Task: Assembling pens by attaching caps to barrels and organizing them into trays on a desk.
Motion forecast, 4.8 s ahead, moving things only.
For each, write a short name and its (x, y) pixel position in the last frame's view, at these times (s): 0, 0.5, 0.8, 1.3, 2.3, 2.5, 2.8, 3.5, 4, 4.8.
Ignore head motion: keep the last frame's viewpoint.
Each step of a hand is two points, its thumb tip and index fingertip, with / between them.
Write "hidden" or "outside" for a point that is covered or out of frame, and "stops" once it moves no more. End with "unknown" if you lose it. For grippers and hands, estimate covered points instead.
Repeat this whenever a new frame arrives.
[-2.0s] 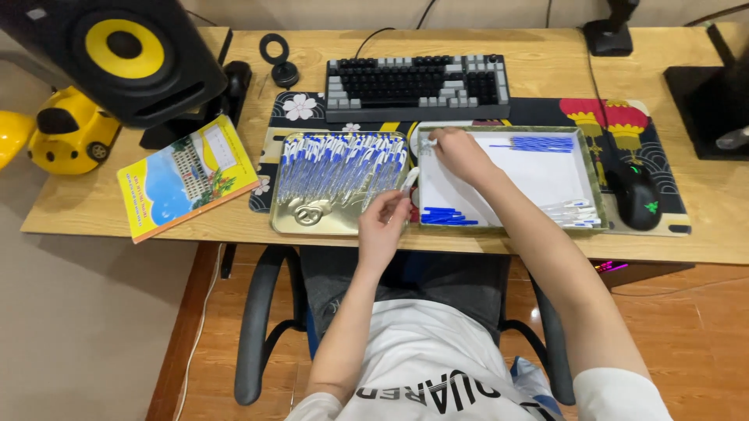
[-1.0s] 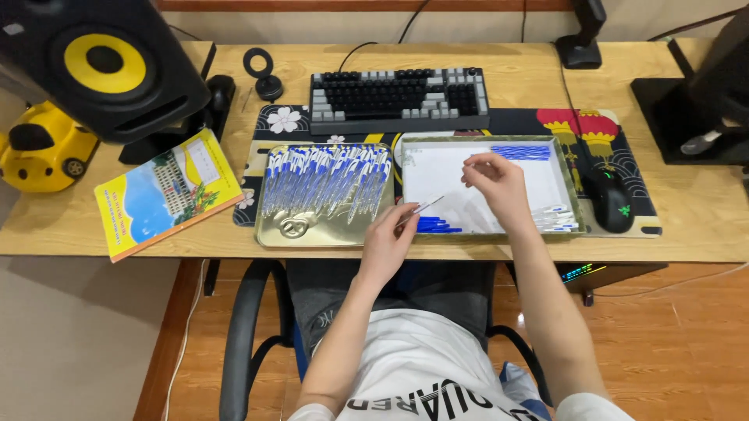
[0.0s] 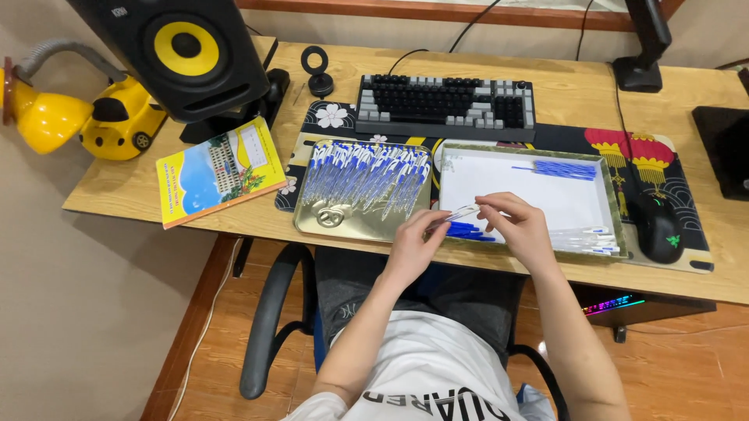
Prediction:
clear pen barrel with white clip: (454, 215) (454, 212) (454, 214) (453, 213) (455, 213) (448, 215) (441, 216) (428, 212) (450, 214) (447, 217)
blue ink refill: hidden hidden hidden hidden (566, 176) (540, 184) (508, 193) hidden hidden hidden
blue pen plunger cap: hidden hidden hidden hidden hidden hidden hidden hidden (464, 222) (504, 199)
left hand: (447, 226)/(452, 216) (446, 225)/(450, 214) (447, 225)/(451, 214) (446, 225)/(449, 215) (448, 225)/(451, 215) (446, 225)/(447, 215) (440, 226)/(440, 214) (430, 221)/(429, 211) (444, 225)/(446, 215) (443, 226)/(444, 215)
right hand: (485, 208)/(478, 196) (551, 184)/(553, 181) (555, 179)/(557, 182) (549, 175)/(550, 168) (552, 178)/(545, 176) (530, 188)/(525, 180) (501, 192)/(495, 189) (460, 225)/(458, 218) (454, 224)/(452, 217) (497, 204)/(501, 189)

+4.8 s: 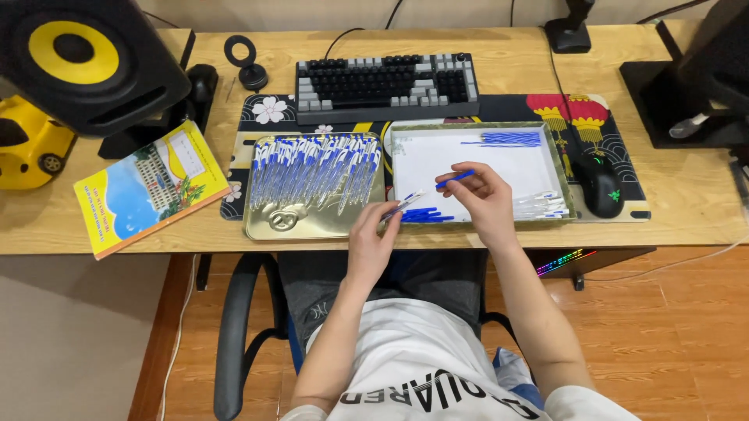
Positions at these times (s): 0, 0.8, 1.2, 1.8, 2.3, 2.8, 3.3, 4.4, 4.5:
clear pen barrel with white clip: (401, 205) (399, 204) (403, 203) (405, 206) (411, 209) (402, 200) (405, 199) (385, 232) (386, 229)
blue pen plunger cap: (455, 179) (441, 183) (435, 193) (433, 199) (446, 199) (424, 191) (424, 191) hidden hidden
left hand: (399, 214)/(398, 203) (393, 215)/(393, 204) (391, 215)/(393, 205) (394, 214)/(398, 206) (401, 217)/(405, 209) (392, 212)/(397, 198) (390, 213)/(393, 201) (412, 230)/(386, 222) (413, 228)/(384, 224)
right hand: (449, 185)/(451, 169) (443, 188)/(434, 172) (443, 192)/(435, 189) (438, 198)/(432, 195) (467, 184)/(465, 150) (565, 153)/(557, 144) (587, 179)/(606, 156) (582, 181)/(594, 160) (582, 181)/(594, 160)

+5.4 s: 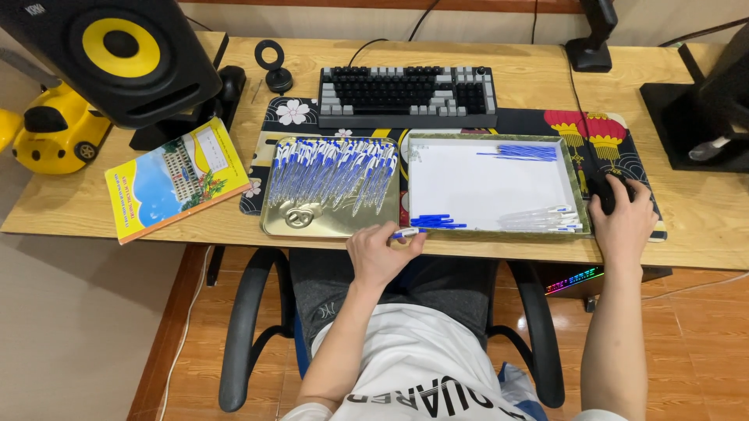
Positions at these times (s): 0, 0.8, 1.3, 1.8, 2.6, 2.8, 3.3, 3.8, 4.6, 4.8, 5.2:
clear pen barrel with white clip: (399, 234) (406, 211) (404, 209) (401, 208) (381, 197) (379, 195) (356, 161) hidden hidden hidden hidden
blue pen plunger cap: (421, 230) (430, 209) hidden hidden hidden hidden hidden hidden hidden hidden hidden
clear pen barrel with white clip: hidden hidden hidden hidden hidden hidden hidden hidden (539, 194) (460, 222) (382, 194)
left hand: (422, 234)/(392, 246) (435, 217)/(394, 228) (430, 211)/(396, 221) (425, 207)/(397, 221) (363, 182)/(367, 162) (347, 182)/(363, 163) (367, 162)/(356, 140) (361, 166)/(357, 138) (408, 195)/(411, 181) (470, 229)/(473, 204) (388, 212)/(393, 190)
right hand: (597, 197)/(609, 177) (595, 199)/(614, 175) (595, 200)/(615, 174) (595, 200)/(616, 175) (596, 199)/(618, 177) (596, 199)/(618, 178) (595, 199)/(617, 177) (598, 194)/(620, 174) (537, 198)/(531, 194) (469, 229)/(460, 220) (443, 171)/(438, 167)

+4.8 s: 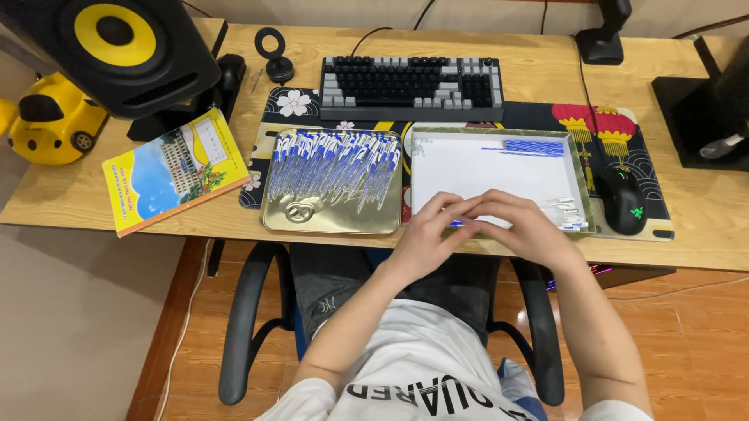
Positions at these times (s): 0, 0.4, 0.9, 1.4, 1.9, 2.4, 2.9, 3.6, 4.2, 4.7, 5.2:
clear pen barrel with white clip: (463, 219) (383, 189) (382, 197) (387, 204) (396, 204) (398, 201) (415, 215) (420, 216) (425, 208) (422, 202) (414, 176)
left hand: (473, 226)/(477, 201) (389, 207)/(394, 185) (378, 215)/(400, 195) (395, 216)/(408, 192) (418, 221)/(419, 215) (403, 219)/(405, 192) (419, 220)/(421, 207) (421, 221)/(423, 205) (414, 219)/(416, 209) (409, 214)/(412, 203) (403, 189)/(406, 179)
right hand: (472, 226)/(463, 216) (446, 165)/(442, 161) (440, 144)/(440, 144) (452, 186)/(455, 180) (428, 219)/(422, 211) (438, 204)/(435, 199) (456, 198)/(454, 192) (438, 212)/(436, 204) (472, 186)/(468, 175) (524, 155)/(525, 147) (523, 154)/(520, 141)

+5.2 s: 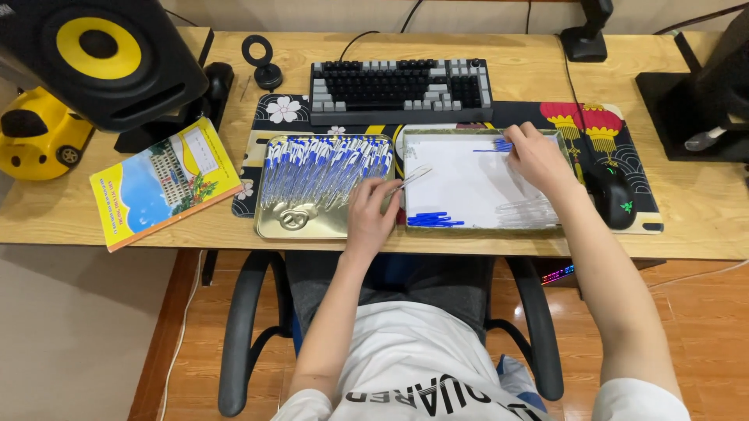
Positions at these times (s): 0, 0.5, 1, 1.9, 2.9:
blue ink refill: hidden (504, 159) (471, 168) (401, 187) hidden
blue pen plunger cap: hidden hidden hidden (438, 215) (453, 177)
right hand: (514, 154)/(510, 141) (508, 161)/(495, 147) (476, 164)/(468, 158) (437, 214)/(432, 208) (454, 181)/(449, 173)

